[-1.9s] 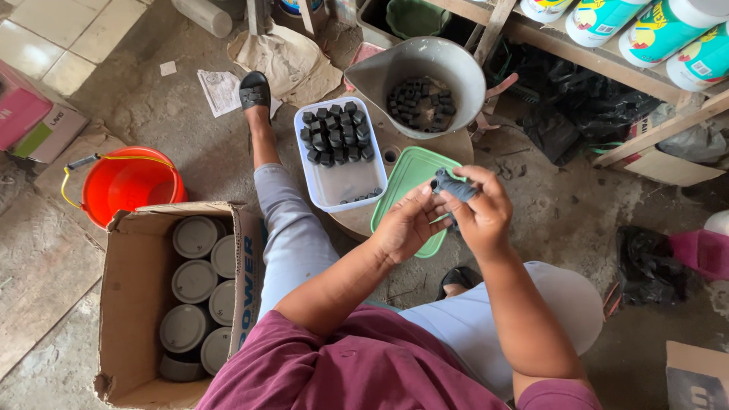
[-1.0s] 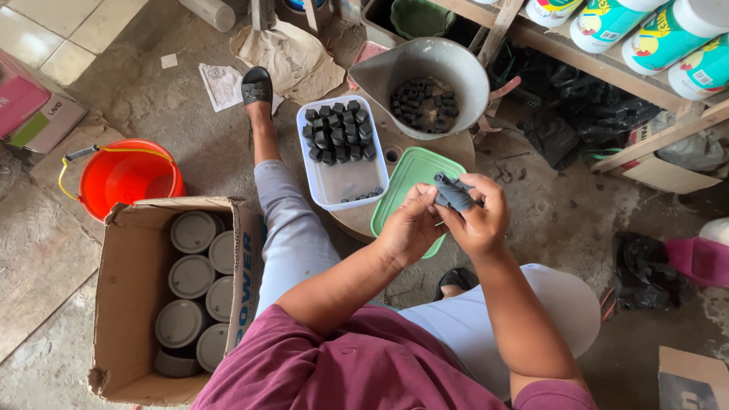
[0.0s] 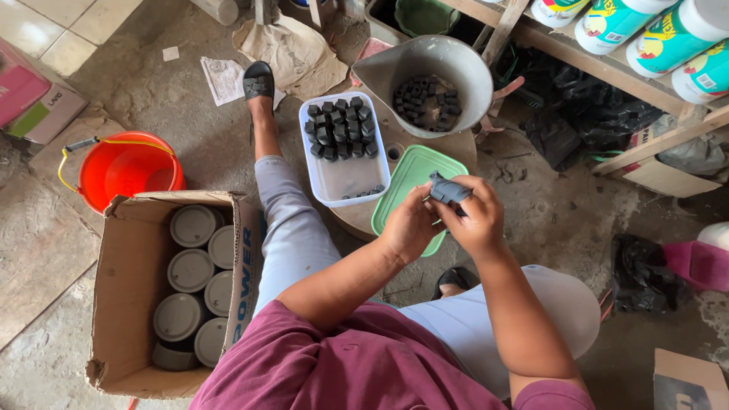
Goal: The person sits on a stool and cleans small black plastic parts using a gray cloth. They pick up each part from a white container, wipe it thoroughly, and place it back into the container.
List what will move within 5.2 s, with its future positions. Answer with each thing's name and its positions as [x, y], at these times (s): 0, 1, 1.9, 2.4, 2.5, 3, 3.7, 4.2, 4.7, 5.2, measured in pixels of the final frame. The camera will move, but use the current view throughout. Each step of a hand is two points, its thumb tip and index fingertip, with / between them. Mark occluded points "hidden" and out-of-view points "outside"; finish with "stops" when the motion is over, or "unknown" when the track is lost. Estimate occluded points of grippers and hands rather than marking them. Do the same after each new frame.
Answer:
gray cloth: [450, 191] [442, 196] [474, 187] [466, 190] [473, 187] [437, 226] [447, 201] [449, 188] [461, 192] [448, 187]
left hand: [425, 184]/[429, 191] [424, 192]/[432, 193] [432, 188]/[430, 174] [425, 177]/[432, 183] [427, 178]/[435, 180] [438, 193]/[431, 183] [440, 198]/[419, 190] [442, 200]/[424, 196] [428, 181]/[431, 162] [432, 182]/[434, 174]
right hand: [433, 195]/[445, 189] [430, 197]/[436, 195] [440, 191]/[470, 199] [440, 191]/[458, 186] [448, 194]/[465, 166] [445, 193]/[447, 183] [432, 195]/[442, 191] [437, 194]/[439, 181] [435, 198]/[454, 171] [432, 191]/[440, 178]

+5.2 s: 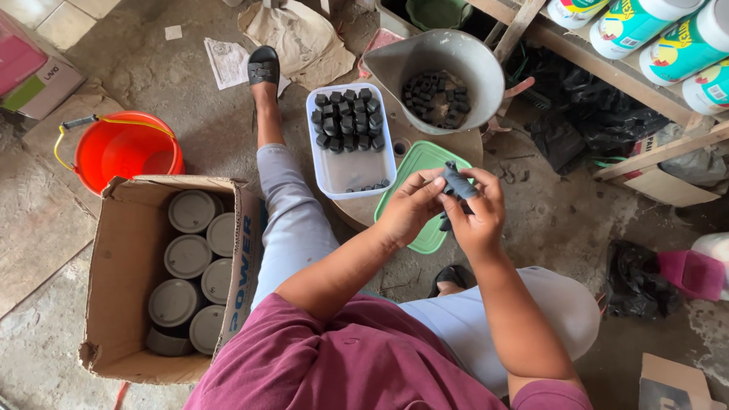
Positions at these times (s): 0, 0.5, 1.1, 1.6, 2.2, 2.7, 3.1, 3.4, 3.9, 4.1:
gray cloth: [458, 187] [461, 192] [455, 194] [448, 187] [447, 197] [440, 192] [438, 188] [436, 187] [390, 217] [386, 214]
small black plastic part: [443, 182] [444, 186] [438, 188] [439, 187] [371, 161] hidden hidden hidden [337, 194] [337, 194]
left hand: [441, 181]/[442, 172] [451, 199]/[433, 167] [449, 201]/[437, 176] [439, 187]/[436, 185] [381, 172]/[377, 154] [336, 199]/[341, 199] [339, 206]/[344, 204] [341, 198]/[345, 198] [403, 134]/[403, 126] [396, 132]/[397, 133]
right hand: [441, 190]/[451, 178] [449, 199]/[457, 180] [449, 194]/[448, 190] [432, 194]/[440, 183] [435, 190]/[440, 186] [432, 194]/[438, 184] [429, 191]/[434, 181] [427, 196]/[436, 193] [391, 232]/[396, 229] [387, 228]/[390, 224]

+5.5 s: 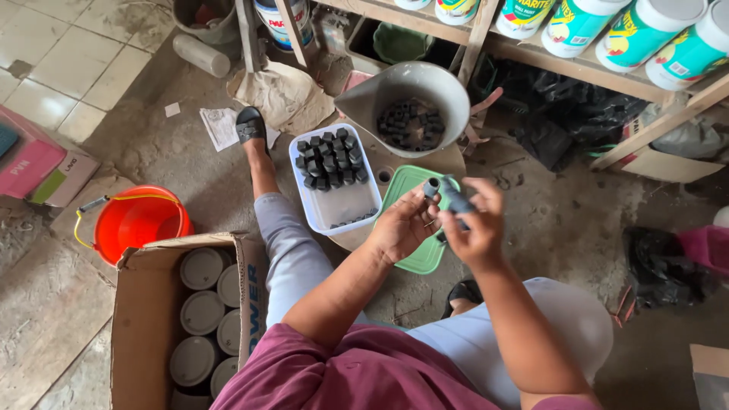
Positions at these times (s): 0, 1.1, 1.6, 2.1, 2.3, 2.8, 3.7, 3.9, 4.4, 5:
gray cloth: [456, 203] [458, 234] [463, 225] [462, 192] [448, 196] [453, 196] [446, 205] [455, 209] [454, 210] [450, 202]
small black plastic part: [431, 187] [428, 191] [428, 190] [434, 191] [431, 191] [436, 196] [428, 198] [432, 200] stops
left hand: [421, 193]/[432, 182] [417, 198]/[424, 189] [418, 197]/[425, 187] [424, 197]/[433, 183] [425, 197]/[432, 183] [429, 203]/[430, 184] [427, 207]/[423, 191] [429, 207]/[421, 190] [429, 211]/[422, 198] [442, 212]/[439, 196]
right hand: [441, 211]/[453, 217] [445, 195]/[448, 205] [462, 186]/[467, 191] [450, 195]/[466, 204] [439, 205]/[451, 209] [434, 207]/[445, 190] [433, 209]/[439, 206] [437, 207]/[447, 203] stops

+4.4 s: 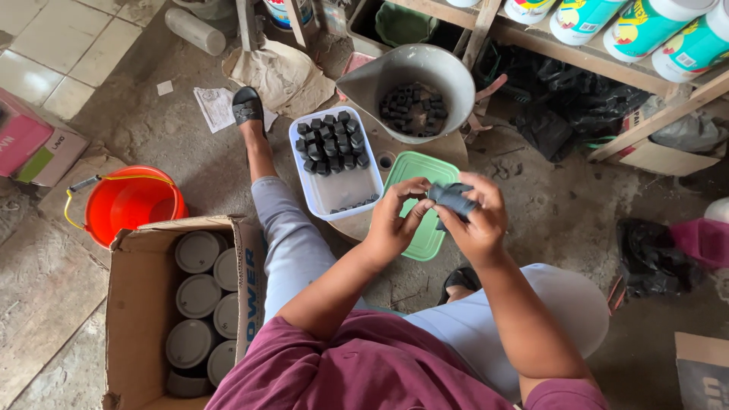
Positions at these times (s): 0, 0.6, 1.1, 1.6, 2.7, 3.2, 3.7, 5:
gray cloth: [452, 200] [449, 193] [445, 191] [444, 193] [433, 204] [433, 198] [432, 198] [433, 205]
small black plastic part: [432, 191] [432, 193] [430, 194] [428, 195] [422, 191] [419, 196] stops
left hand: [427, 201]/[420, 188] [439, 203]/[436, 187] [433, 205]/[410, 159] [435, 206]/[417, 171] [433, 201]/[428, 182] [428, 205]/[417, 193] [426, 202]/[413, 191] [438, 213]/[423, 196]
right hand: [436, 200]/[446, 191] [437, 200]/[444, 191] [433, 198]/[442, 186] [430, 197]/[436, 187] [423, 197]/[427, 189] [421, 203]/[427, 194] [420, 205]/[427, 194] [430, 219]/[425, 203]

